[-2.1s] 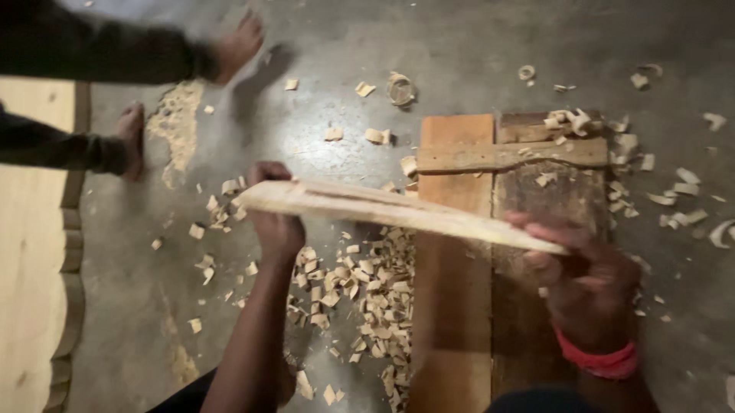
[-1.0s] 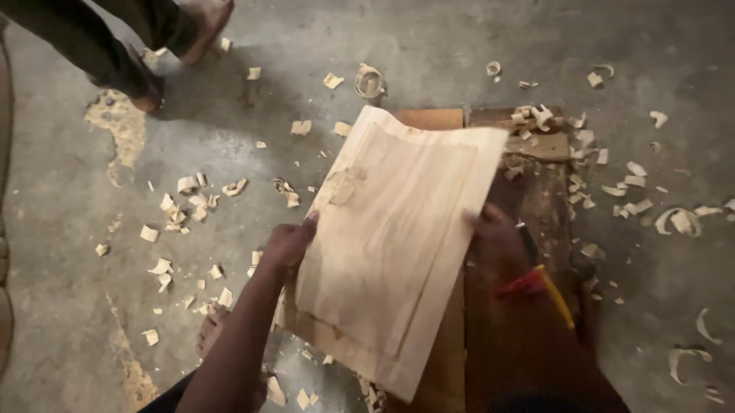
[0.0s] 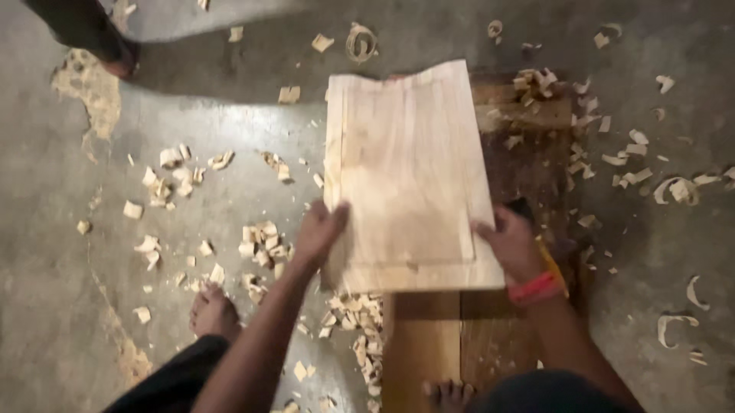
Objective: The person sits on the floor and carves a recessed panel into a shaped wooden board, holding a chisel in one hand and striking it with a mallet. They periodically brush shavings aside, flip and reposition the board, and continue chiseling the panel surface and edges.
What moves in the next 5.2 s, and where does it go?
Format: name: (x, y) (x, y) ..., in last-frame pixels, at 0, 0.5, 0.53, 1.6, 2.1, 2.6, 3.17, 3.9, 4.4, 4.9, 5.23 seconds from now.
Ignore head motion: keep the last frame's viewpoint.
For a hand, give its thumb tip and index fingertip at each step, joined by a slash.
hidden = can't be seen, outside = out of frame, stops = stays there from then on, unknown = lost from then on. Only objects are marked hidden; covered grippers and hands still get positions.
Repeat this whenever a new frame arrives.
light wooden panel with curved end: (408, 181) (414, 264) (413, 263) (425, 234) (425, 229) stops
yellow-handled chisel: (543, 252) (543, 252) (543, 252) (541, 232) (551, 349) outside (498, 402) (524, 395) (497, 402) (497, 383) (497, 386)
left hand: (345, 204)/(327, 213) (367, 290)/(351, 301) (367, 291)/(351, 302) (453, 297)/(439, 246) (455, 289)/(442, 236) (449, 271)/(438, 215) (445, 269)/(434, 214) (439, 259)/(425, 209) stops
right hand: (475, 227)/(469, 217) (481, 322)/(497, 329) (483, 321)/(497, 328) (523, 243)/(546, 228) (524, 341)/(552, 335) outside outside/(499, 395) (507, 410)/(524, 391) outside/(499, 396) (483, 398)/(498, 378) (485, 404)/(498, 384)

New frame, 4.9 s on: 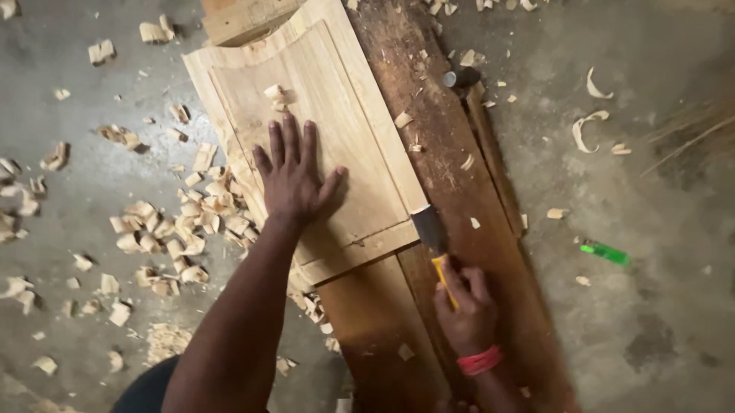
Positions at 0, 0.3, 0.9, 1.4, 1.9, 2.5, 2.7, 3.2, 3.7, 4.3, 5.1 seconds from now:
yellow-handled chisel: (439, 259) (441, 261) (455, 264) (443, 236) (443, 246) (446, 221) (460, 239) (441, 208) (439, 210) (443, 204) (434, 191)
right hand: (443, 287)/(446, 259) (447, 291)/(448, 264) (454, 280)/(452, 254) (455, 269)/(453, 246) (456, 273)/(453, 248) (464, 253)/(456, 228) (464, 247)/(456, 220) (459, 239)/(452, 215) (459, 243)/(451, 216) (456, 225)/(450, 201) (450, 224)/(444, 197)

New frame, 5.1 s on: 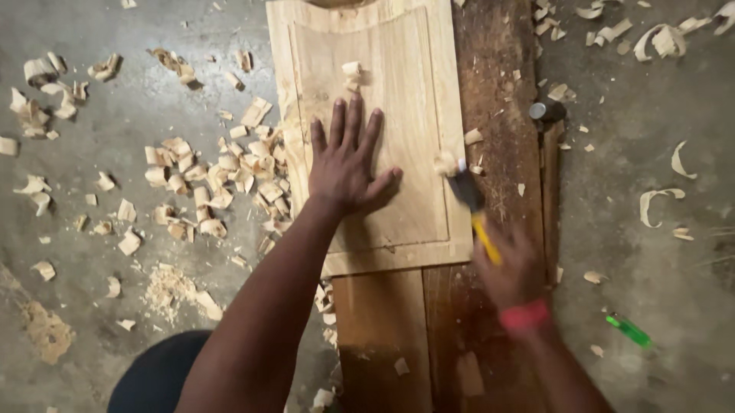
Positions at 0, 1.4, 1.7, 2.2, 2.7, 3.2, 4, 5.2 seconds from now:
yellow-handled chisel: (477, 216) (472, 171) (468, 138) (502, 200) (537, 213) (474, 218) (477, 223) (474, 182)
left hand: (397, 167)/(375, 107) (399, 171)/(376, 109) (395, 171)/(373, 112) (405, 171)/(383, 110) (407, 168)/(385, 107) (401, 173)/(374, 111) (406, 113)/(377, 56) (406, 117)/(376, 60)
right hand: (482, 254)/(485, 226) (477, 204)/(481, 180) (474, 171)/(478, 147) (493, 224)/(518, 198) (519, 255)/(528, 222) (476, 246)/(479, 220) (478, 238)/(480, 210) (476, 203)/(477, 175)

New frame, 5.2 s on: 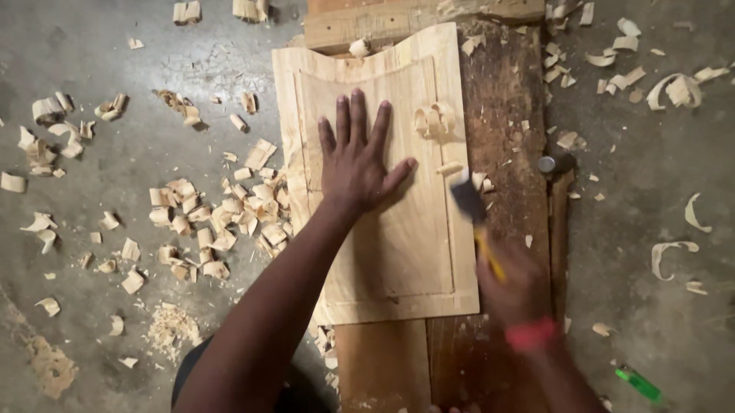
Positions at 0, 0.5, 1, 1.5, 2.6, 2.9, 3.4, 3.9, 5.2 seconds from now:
light wooden panel with curved end: (379, 178) (380, 184) (381, 182) (382, 187) (383, 187) (382, 188) (385, 190) (386, 194) (330, 206)
yellow-handled chisel: (480, 229) (473, 198) (475, 188) (475, 182) (474, 151) (475, 159) (477, 143) (528, 115) (531, 255)
left hand: (411, 160)/(382, 103) (411, 161)/(382, 106) (413, 162)/(384, 104) (414, 163)/(383, 104) (415, 166)/(384, 108) (415, 166)/(385, 108) (414, 165)/(385, 108) (416, 165)/(387, 108) (368, 156)/(323, 107)
right hand: (482, 250)/(484, 223) (479, 226)/(482, 199) (480, 215)/(482, 191) (480, 208)/(482, 186) (478, 172)/(479, 147) (479, 177)/(480, 147) (476, 153)/(477, 127) (508, 134)/(521, 126) (507, 271)/(512, 266)

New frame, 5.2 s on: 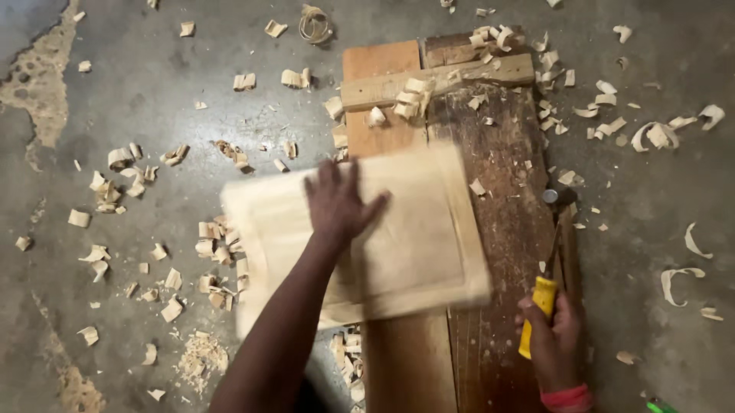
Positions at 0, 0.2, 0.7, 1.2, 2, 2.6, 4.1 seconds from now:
light wooden panel with curved end: (356, 239) (365, 228) (433, 230) (426, 213) (423, 212) stops
yellow-handled chisel: (547, 285) (526, 271) (510, 181) (564, 312) (552, 368) (565, 362) (556, 351)
left hand: (391, 194)/(352, 154) (372, 164)/(325, 162) (382, 191)/(349, 213) (438, 180)/(405, 141) stops
right hand: (525, 301)/(530, 297) (509, 289)/(512, 282) (499, 196)/(500, 188) (561, 340)/(581, 310) (555, 389)/(562, 362) (571, 386)/(575, 367) (564, 375)/(567, 351)

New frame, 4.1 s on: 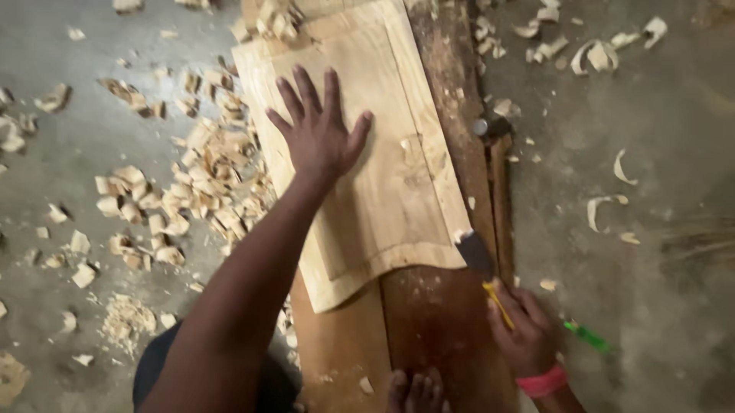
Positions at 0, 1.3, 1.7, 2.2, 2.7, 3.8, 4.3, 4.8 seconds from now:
yellow-handled chisel: (488, 285) (494, 290) (487, 282) (488, 274) (491, 289) (484, 265) (478, 243) (471, 223)
right hand: (494, 306)/(498, 284) (497, 305)/(497, 280) (493, 303)/(496, 279) (494, 300)/(495, 276) (493, 290)/(494, 269) (493, 277)/(492, 255) (487, 268)/(488, 245) (478, 251)/(478, 228)

